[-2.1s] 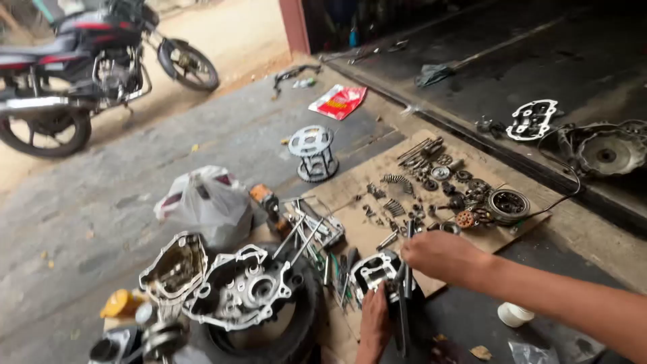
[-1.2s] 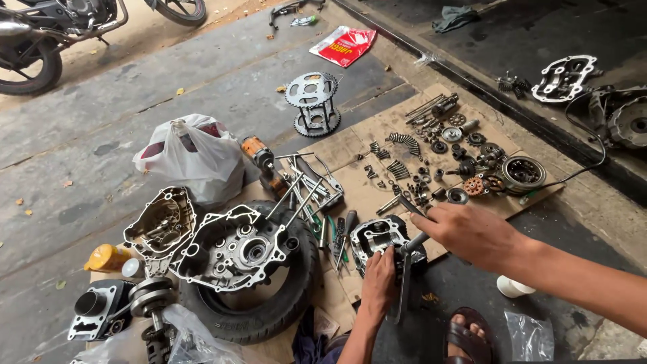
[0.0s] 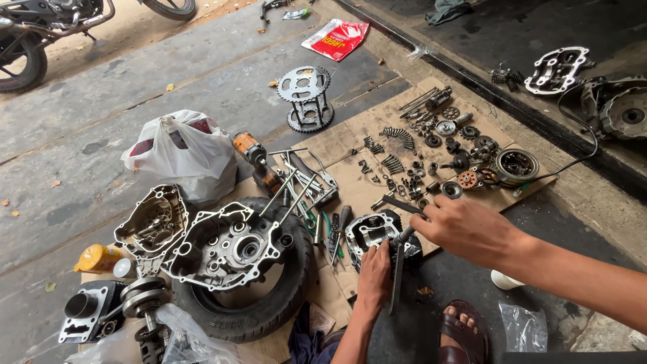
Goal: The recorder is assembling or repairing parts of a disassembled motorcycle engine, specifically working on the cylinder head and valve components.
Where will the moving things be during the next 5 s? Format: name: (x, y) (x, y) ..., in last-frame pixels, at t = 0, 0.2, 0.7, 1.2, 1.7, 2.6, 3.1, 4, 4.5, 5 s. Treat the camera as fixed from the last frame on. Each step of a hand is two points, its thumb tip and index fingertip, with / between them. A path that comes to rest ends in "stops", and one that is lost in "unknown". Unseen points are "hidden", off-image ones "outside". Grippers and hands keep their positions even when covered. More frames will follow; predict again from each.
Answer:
right hand: (435, 221)/(419, 212) (433, 229)/(411, 212) (443, 221)/(432, 208) (435, 220)/(431, 216) (423, 216)/(412, 208) (429, 216)/(429, 211) (423, 216)/(394, 201) (426, 213)/(395, 199) (434, 211)/(416, 195) (437, 211)/(432, 205)

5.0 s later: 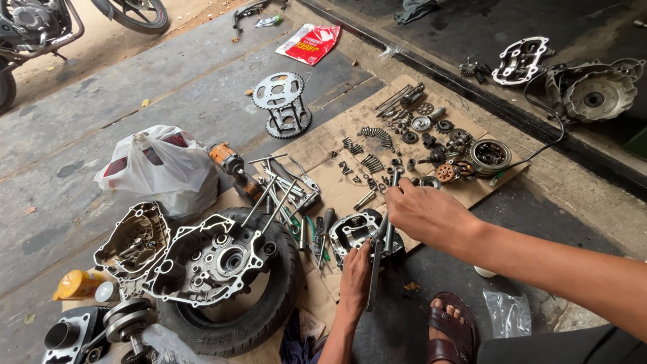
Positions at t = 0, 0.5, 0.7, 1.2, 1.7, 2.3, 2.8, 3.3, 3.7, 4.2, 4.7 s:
left hand: (371, 263)/(367, 238) (377, 262)/(370, 241) (379, 262)/(369, 240) (371, 263)/(371, 241) (378, 263)/(375, 241) (371, 268)/(374, 244) (374, 278)/(374, 244) (374, 281)/(378, 255) (374, 273)/(380, 257) (372, 271)/(371, 263) (372, 271)/(374, 259)
right hand: (409, 207)/(405, 201) (406, 205)/(413, 206) (402, 206)/(405, 210) (397, 204)/(362, 189) (409, 207)/(406, 198) (417, 200)/(385, 205) (392, 220)/(407, 208) (393, 220)/(408, 210) (393, 221)/(411, 211) (388, 220)/(409, 214) (407, 208)/(374, 204)

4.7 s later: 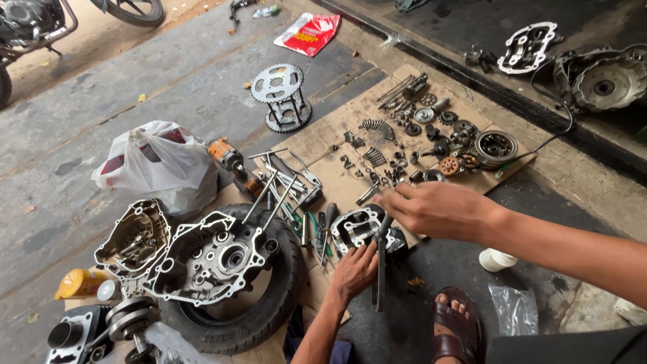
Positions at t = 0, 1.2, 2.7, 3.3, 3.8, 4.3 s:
C-shaped valve spring compressor with T-handle: (382, 243) (380, 245) (368, 192) (354, 170) (337, 158) (330, 142)
motorcycle cylinder head: (362, 231) (360, 230) (367, 222) (373, 209) (367, 192) (362, 177)
left hand: (373, 266)/(374, 255) (368, 266)/(372, 251) (366, 254)/(377, 218) (369, 233)/(364, 194) (363, 215)/(353, 174) (355, 191)/(351, 155)
right hand: (407, 204)/(374, 200) (406, 205)/(405, 202) (369, 147)/(376, 142) (382, 108)/(366, 118) (428, 171)/(430, 176) (373, 208)/(363, 213)

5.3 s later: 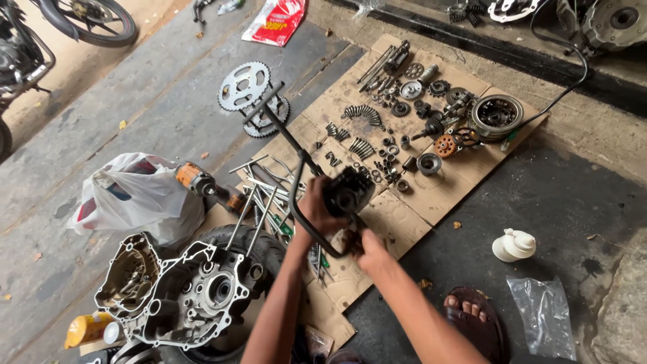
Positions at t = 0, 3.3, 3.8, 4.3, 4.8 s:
C-shaped valve spring compressor with T-handle: (302, 162) hidden (371, 274) (371, 269) (368, 269)
motorcycle cylinder head: (347, 194) (366, 225) (358, 252) (349, 252) (350, 249)
left hand: (349, 223)/(325, 176) (339, 261)/(334, 251) (392, 279)/(391, 263) (384, 280)/(385, 267) (383, 278)/(387, 265)
right hand: (360, 228)/(352, 226) (403, 198)/(387, 185) (399, 243)/(368, 230) (412, 233)/(374, 222) (407, 235)/(367, 223)

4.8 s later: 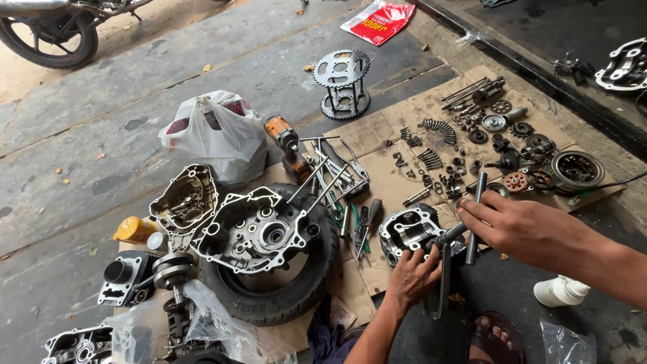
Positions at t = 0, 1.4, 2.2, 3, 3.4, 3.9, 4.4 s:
right hand: (498, 228)/(460, 207) (490, 220)/(456, 205) (466, 225)/(472, 213) (474, 212)/(471, 205) (468, 222)/(485, 217) (488, 238)/(476, 231) (451, 233)/(472, 230)

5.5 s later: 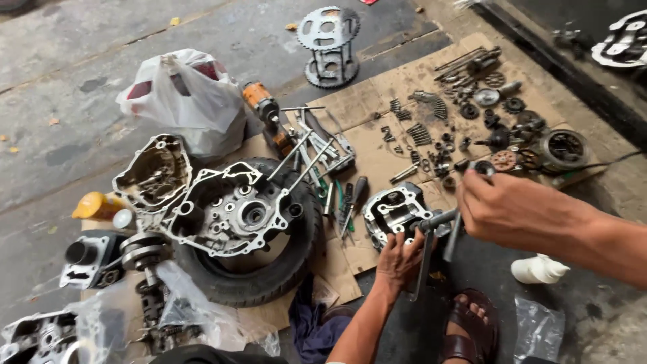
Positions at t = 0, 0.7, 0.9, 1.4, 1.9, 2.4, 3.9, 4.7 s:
C-shaped valve spring compressor with T-handle: (430, 234) (424, 232) (425, 232) (431, 229) (433, 225) (434, 226) (442, 226) (438, 223)
right hand: (489, 196)/(473, 186) (477, 203)/(432, 200) (481, 195)/(447, 183) (500, 193)/(479, 171) (501, 188)/(483, 164) (501, 188)/(483, 166) (507, 195)/(488, 167) (480, 202)/(462, 181)

